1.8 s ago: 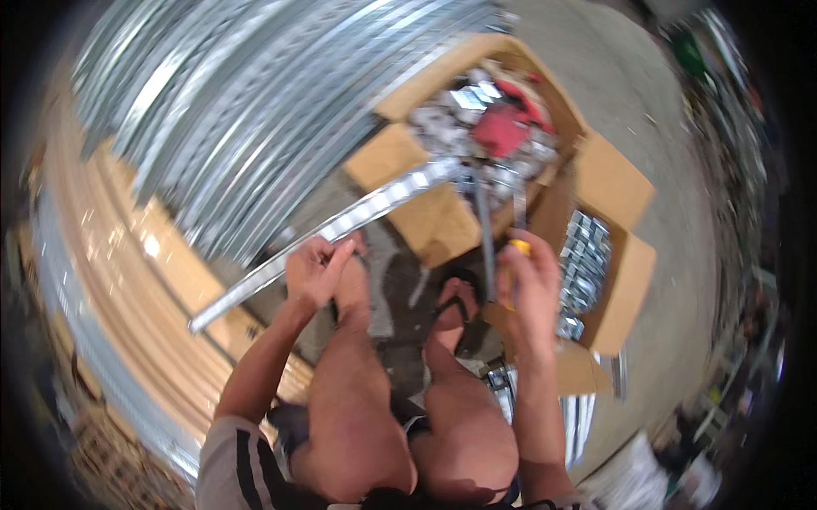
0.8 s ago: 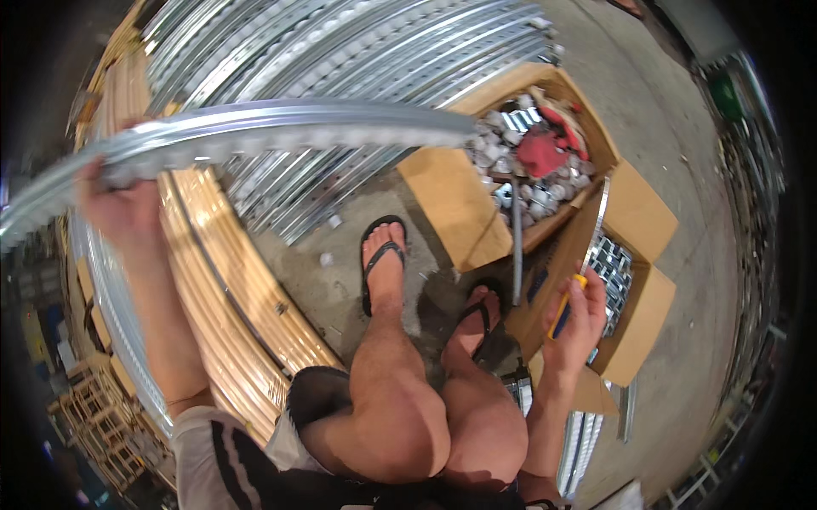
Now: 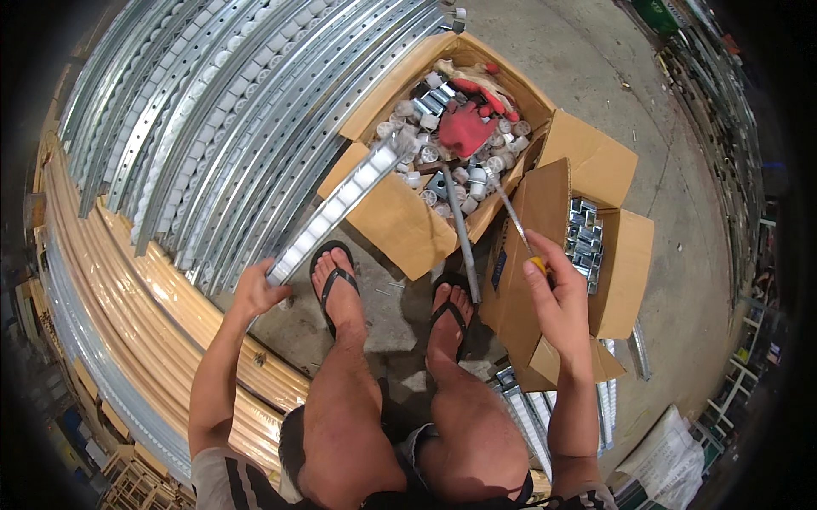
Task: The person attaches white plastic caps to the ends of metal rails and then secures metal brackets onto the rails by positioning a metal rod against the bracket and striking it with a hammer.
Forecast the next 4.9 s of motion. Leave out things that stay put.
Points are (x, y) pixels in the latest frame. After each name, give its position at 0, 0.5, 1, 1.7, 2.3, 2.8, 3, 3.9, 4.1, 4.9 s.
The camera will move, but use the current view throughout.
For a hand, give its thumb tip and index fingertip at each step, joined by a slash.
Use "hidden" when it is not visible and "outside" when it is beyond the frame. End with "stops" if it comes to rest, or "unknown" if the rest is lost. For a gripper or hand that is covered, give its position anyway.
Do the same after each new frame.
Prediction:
metal rail with white rollers: (281, 270) (307, 265) (313, 260) (313, 265) (311, 260) (314, 263) (314, 262) (315, 261) (316, 259) (320, 255)
yellow and blue screwdriver: (532, 255) (495, 211) (449, 181) (440, 234) (463, 212) (416, 235) (393, 246) (380, 221) (390, 205) (536, 167)
red-coated work glove: (466, 129) (466, 129) (466, 129) (466, 129) (466, 129) (466, 129) (466, 129) (466, 129) (466, 129) (505, 119)
left hand: (287, 291)/(281, 273) (320, 278)/(303, 253) (342, 255)/(324, 244) (344, 257)/(329, 243) (347, 254)/(333, 240) (348, 254)/(329, 242) (347, 254)/(328, 242) (341, 252)/(325, 242) (343, 253)/(324, 242) (347, 249)/(330, 236)
right hand: (528, 267)/(530, 237) (496, 227)/(484, 209) (480, 192)/(476, 192) (429, 255)/(438, 233) (450, 221)/(456, 207) (399, 242)/(400, 234) (375, 252)/(379, 242) (363, 220)/(367, 217) (378, 205)/(380, 203) (512, 178)/(512, 179)

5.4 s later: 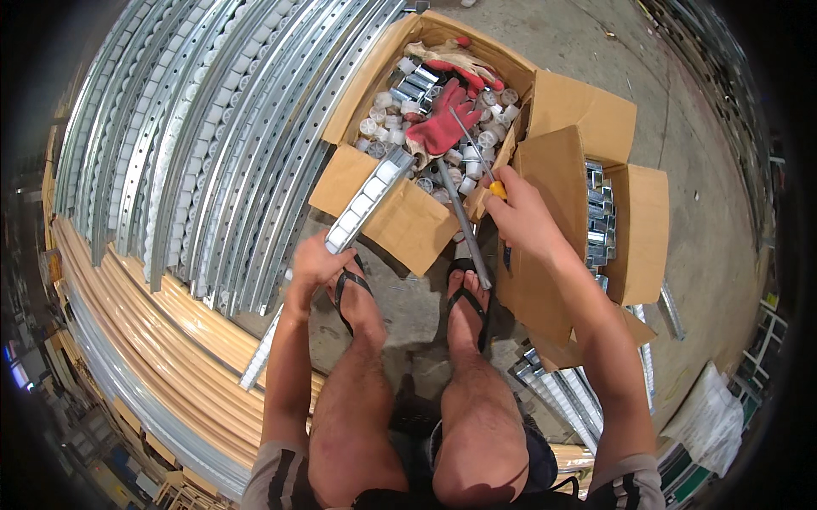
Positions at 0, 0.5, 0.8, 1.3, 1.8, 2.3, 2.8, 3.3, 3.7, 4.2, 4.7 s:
metal rail with white rollers: (325, 255) (325, 264) (317, 276) (317, 286) (294, 300) (288, 303) (345, 298) (351, 303) (348, 312) (333, 299) (321, 293)
yellow and blue screwdriver: (495, 185) (500, 209) (514, 200) (518, 188) (518, 188) (522, 200) (472, 224) (432, 177) (446, 211) (478, 179) (477, 192)
left hand: (353, 252)/(334, 241) (360, 249)/(339, 240) (361, 260)/(329, 235) (327, 302)/(306, 290) (315, 307)/(307, 296) (315, 306)/(299, 300) (332, 342)/(311, 321) (340, 350)/(323, 330) (340, 353)/(323, 333) (318, 351)/(304, 332) (297, 340)/(285, 320)
right hand: (487, 197)/(491, 188) (501, 220)/(502, 205) (514, 214)/(511, 194) (522, 201)/(518, 182) (523, 200)/(520, 180) (520, 211)/(521, 194) (466, 239)/(464, 212) (429, 206)/(430, 182) (446, 241)/(450, 218) (477, 203)/(485, 179) (477, 206)/(485, 188)

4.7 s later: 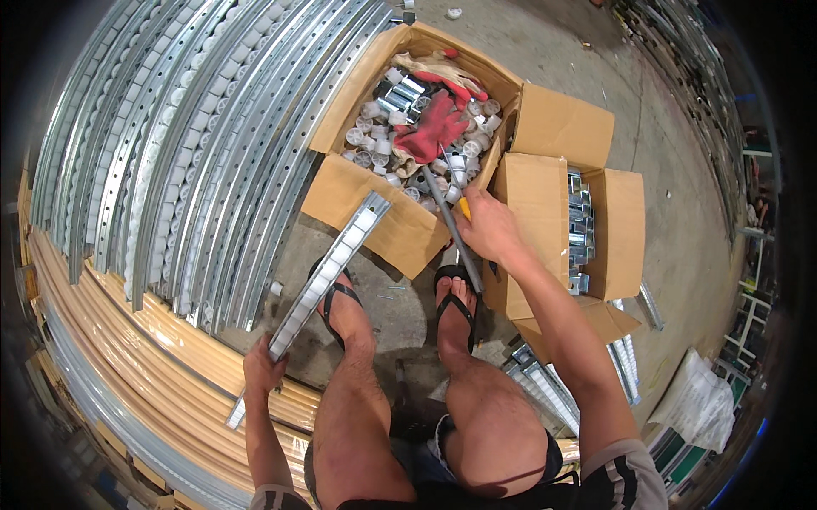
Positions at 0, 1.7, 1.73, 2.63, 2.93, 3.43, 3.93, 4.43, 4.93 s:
metal rail with white rollers: (306, 306) (316, 288) (316, 288) (316, 291) (322, 286) (308, 295) stops
yellow and blue screwdriver: (462, 200) (449, 143) stops
left hand: (286, 356)/(272, 335) (324, 292)/(314, 270) (323, 291)/(314, 270) (324, 293)/(315, 270) (332, 287)/(320, 267) (321, 291)/(301, 269) (322, 294)/(307, 275) (392, 293)/(396, 285) (398, 298)/(397, 288)
right hand: (464, 215)/(471, 196) (473, 444)/(445, 415) (475, 448)/(446, 419) (485, 476)/(459, 447) (535, 349)/(502, 327) (468, 156)/(468, 150) (457, 170)/(457, 167) stops

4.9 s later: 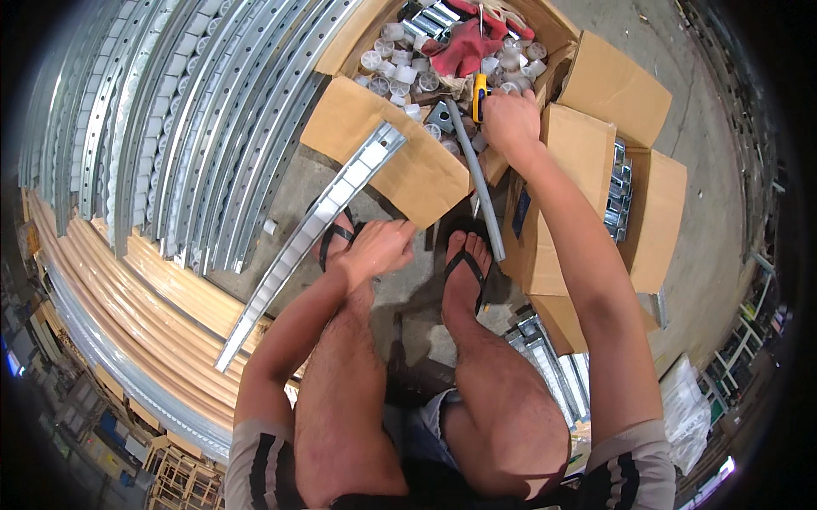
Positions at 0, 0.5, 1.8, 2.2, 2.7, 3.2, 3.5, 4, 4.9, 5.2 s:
white plastic roller cap: hidden hidden (414, 174) (411, 179) (406, 182) (394, 160) (398, 154) (398, 138) (397, 131) (394, 131)
left hand: (404, 248)/(405, 237) (409, 231)/(409, 215) (409, 204)/(408, 202) (403, 195)/(399, 193) (401, 196)/(388, 187) (400, 182)/(385, 142) (402, 173)/(387, 140) (403, 154)/(375, 125) (401, 147)/(384, 127) (400, 150)/(385, 128)
right hand: (494, 114)/(494, 114) (490, 115)/(490, 117) (426, 189)/(427, 159) (421, 198)/(421, 171) (412, 207)/(403, 172) (408, 168)/(393, 147) (417, 161)/(400, 141) (416, 139)/(397, 123) (409, 131)/(408, 117) (398, 134)/(421, 126)

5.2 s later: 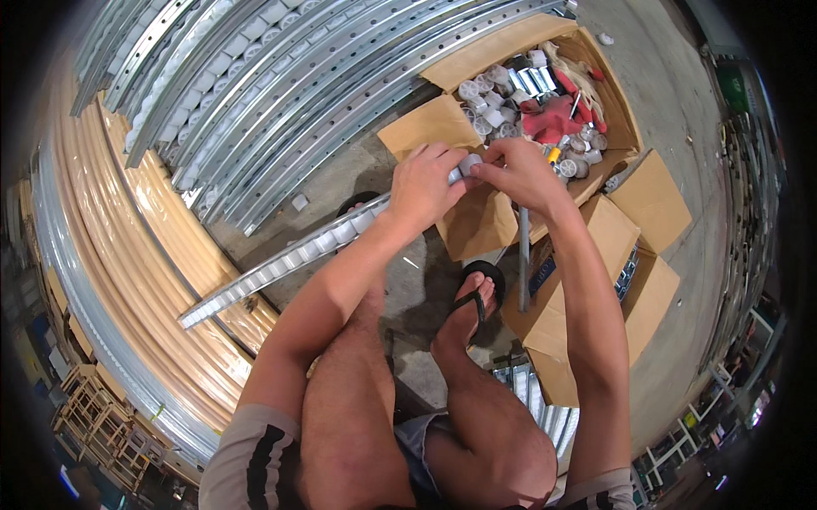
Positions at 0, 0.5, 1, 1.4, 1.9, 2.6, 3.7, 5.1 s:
metal rail with white rollers: (329, 237) (336, 236) (346, 229) (339, 235) (337, 236) (327, 238) stops
yellow and blue screwdriver: (557, 152) (557, 152) (547, 148) (599, 168) (556, 216) (515, 214) (515, 185) (540, 189)
left hand: (467, 183)/(463, 158) (467, 182)/(462, 156) (465, 188)/(473, 159) (465, 193)/(477, 159) (464, 192)/(481, 159) stops
right hand: (475, 170)/(493, 170) (499, 158)/(507, 164) (539, 160)/(550, 165) (595, 180)/(606, 172) (571, 231)/(571, 222) (528, 227)/(535, 230) (536, 190)/(536, 190) (553, 193)/(549, 184)

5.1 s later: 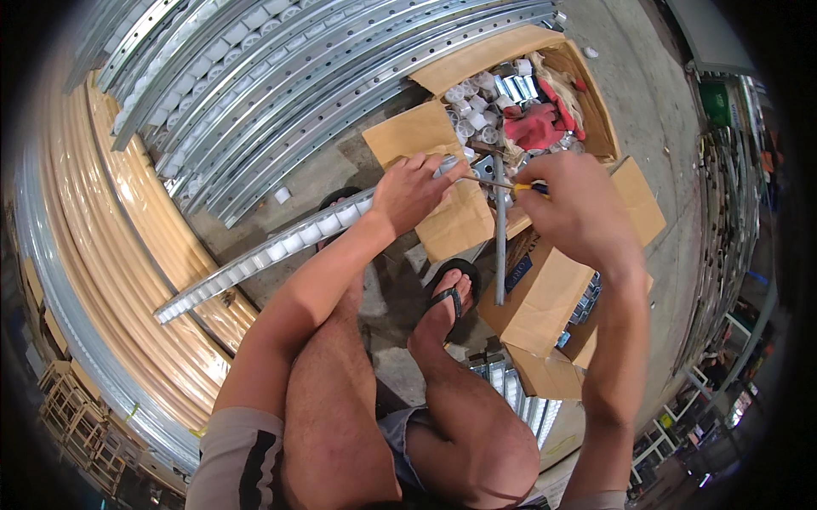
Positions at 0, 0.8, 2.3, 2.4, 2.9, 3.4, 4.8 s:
metal rail with white rollers: (306, 232) (319, 224) (315, 217) (317, 218) (318, 221) (317, 220) (309, 238)
yellow and blue screwdriver: (520, 187) (526, 216) (547, 228) stops
white plastic roller cap: (449, 164) (440, 168) (419, 164) (420, 165) (416, 161) (411, 159) (418, 183)
galvanized metal bracket: hidden hidden hidden hidden (596, 271) (596, 266) (499, 182)
left hand: (443, 191)/(466, 162) (361, 228)/(351, 192) (353, 220)/(340, 195) (353, 218)/(341, 193) (358, 217)/(343, 197) (355, 215)/(340, 196) (343, 262)/(329, 233)
right hand: (531, 191)/(527, 183) (508, 233)/(515, 217) (580, 258)/(595, 248) (579, 263)/(594, 251) (578, 287)/(590, 277) (595, 283)/(599, 283) (483, 209)/(496, 165)

